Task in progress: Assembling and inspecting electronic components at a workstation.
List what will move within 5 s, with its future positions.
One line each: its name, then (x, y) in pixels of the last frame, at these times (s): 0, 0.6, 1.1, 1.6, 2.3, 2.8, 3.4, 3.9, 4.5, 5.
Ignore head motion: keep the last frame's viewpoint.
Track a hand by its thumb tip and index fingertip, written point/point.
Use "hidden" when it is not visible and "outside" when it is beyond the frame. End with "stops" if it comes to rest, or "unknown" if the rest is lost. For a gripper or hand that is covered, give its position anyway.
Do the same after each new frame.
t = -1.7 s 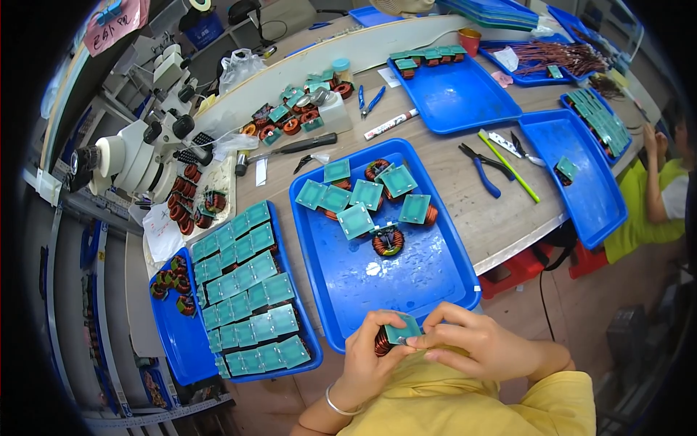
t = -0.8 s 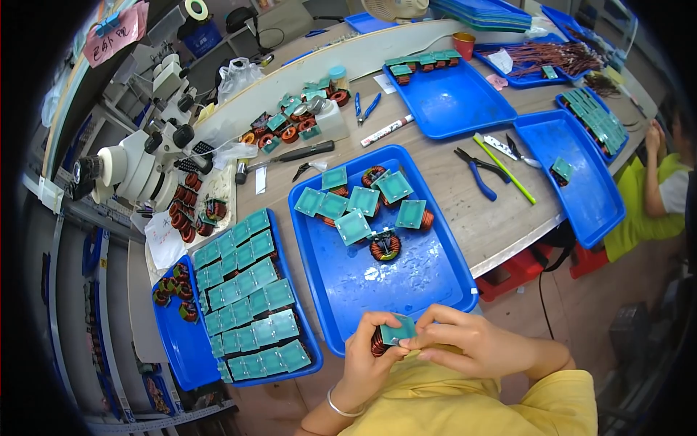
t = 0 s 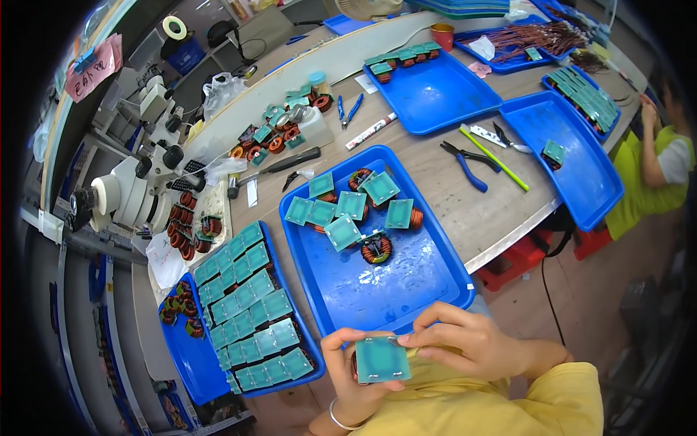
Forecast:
copper coil with green square board: (380, 360) (379, 356) (375, 359) (369, 361) (369, 357) (382, 361) (354, 360) (355, 365) (315, 377) (165, 342)
yellow utility knife: hidden hidden hidden hidden hidden hidden hidden hidden (478, 265) (490, 258)
right hand: (420, 356)/(404, 341) (419, 350)/(400, 335) (418, 353)/(397, 339) (419, 358)/(398, 346) (416, 348)/(397, 334) (425, 355)/(406, 341) (427, 356)/(409, 347) (432, 339)/(414, 327) (470, 229)/(465, 217) (485, 222)/(482, 211)

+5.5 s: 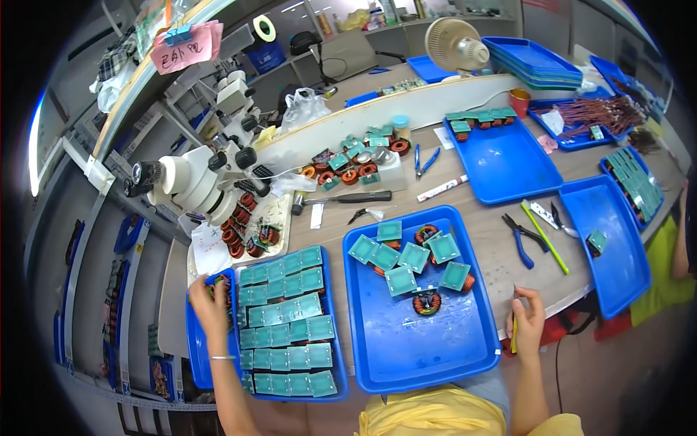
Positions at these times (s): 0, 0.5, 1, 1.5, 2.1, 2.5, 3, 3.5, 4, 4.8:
copper coil with green square board: (401, 281) (403, 282) (420, 363) (437, 390) (440, 385) (443, 390) (442, 394) (445, 397) (434, 384) (435, 387)
yellow utility knife: (514, 329) (516, 330) (502, 348) (487, 381) (492, 371) (483, 373) (482, 377) stops
left hand: (218, 285)/(205, 280) (401, 297)/(398, 269) (403, 375)/(413, 332) (421, 401)/(425, 364) (414, 390)/(438, 367) (416, 384)/(449, 368) (415, 388)/(443, 372) (423, 396)/(443, 369) (430, 413)/(438, 358) (404, 395)/(438, 371)
right hand: (515, 303)/(516, 289) (516, 302)/(518, 291) (488, 343)/(489, 306) (446, 409)/(451, 360) (453, 398)/(460, 359) (455, 404)/(448, 360) (460, 409)/(444, 364) (465, 413)/(446, 365) (433, 401)/(457, 361) (444, 409)/(451, 360)

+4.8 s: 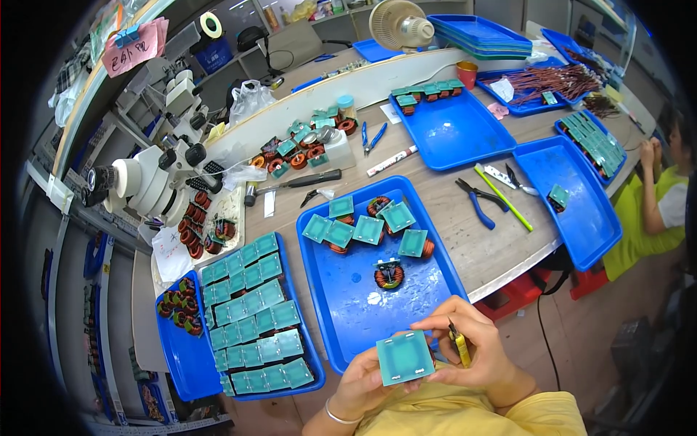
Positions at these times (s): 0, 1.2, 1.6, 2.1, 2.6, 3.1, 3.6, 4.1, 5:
yellow utility knife: (460, 344) (468, 347) (447, 331) hidden hidden hidden hidden hidden (454, 348)
left hand: (376, 372)/(409, 342) (380, 358)/(405, 330) (361, 347)/(397, 321) (379, 369)/(405, 341) (391, 369)/(404, 343) (389, 359)/(414, 345) (385, 346)/(423, 339) (377, 346)/(406, 330) (366, 372)/(378, 336)
right hand: (420, 381)/(418, 328) (416, 376)/(439, 332) (446, 342)/(429, 314) (428, 381)/(408, 370) (433, 378)/(418, 368) (434, 370)/(415, 363) (450, 361)/(436, 352) (434, 380)/(421, 369) (430, 367)/(421, 325)

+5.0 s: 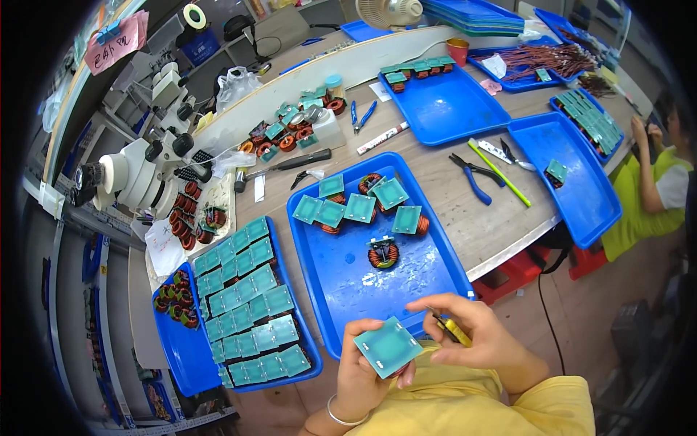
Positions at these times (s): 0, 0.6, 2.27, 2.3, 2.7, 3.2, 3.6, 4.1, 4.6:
copper coil with green square board: (389, 348) (393, 350) (400, 333) (398, 333) (222, 322) (174, 327) (167, 316) stops
copper coil with green square board: (382, 254) (382, 254) (382, 254) (382, 254) (382, 254) (382, 254) (382, 254) (376, 286) (388, 347)
yellow utility knife: (453, 329) (449, 330) (457, 314) (455, 314) (486, 270) (487, 263) (422, 259) (445, 288) (480, 335)
left hand: (361, 357)/(373, 318) (340, 354)/(385, 318) (366, 348)/(414, 315) (364, 348)/(414, 314) (225, 335)/(225, 313) (179, 333)/(163, 320) (173, 324)/(154, 308) (309, 358)/(298, 338) (396, 369)/(365, 339)
right hand: (429, 350)/(417, 305) (412, 367)/(403, 318) (408, 355)/(417, 302) (407, 354)/(417, 301) (465, 260)/(466, 252) (469, 251)/(469, 250) (405, 273)/(407, 238) (391, 299)/(374, 270) (443, 345)/(437, 310)

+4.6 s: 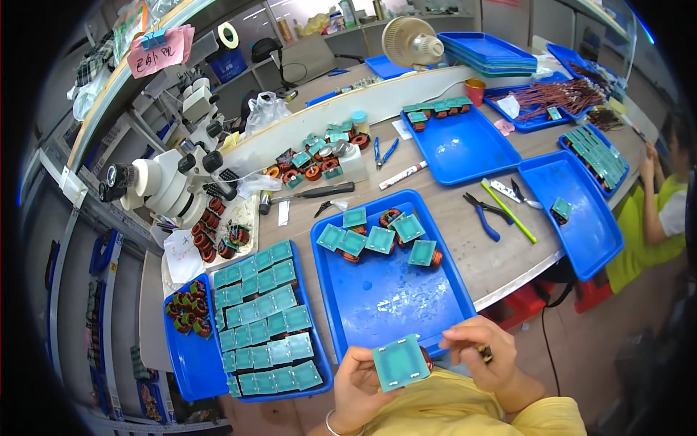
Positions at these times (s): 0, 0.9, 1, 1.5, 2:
copper coil with green square board: (402, 363) (413, 368) (414, 367) (416, 364) (417, 371)
yellow utility knife: (485, 352) (464, 351) (463, 349) (459, 346) (471, 348)
left hand: (407, 385)/(381, 356) (413, 397)/(388, 365) (414, 396)/(391, 364) (405, 388)/(393, 360) (410, 391)/(401, 356)
right hand: (452, 361)/(449, 330) (423, 390)/(424, 340) (422, 388)/(428, 340) (420, 383)/(435, 344) (431, 395)/(436, 344)

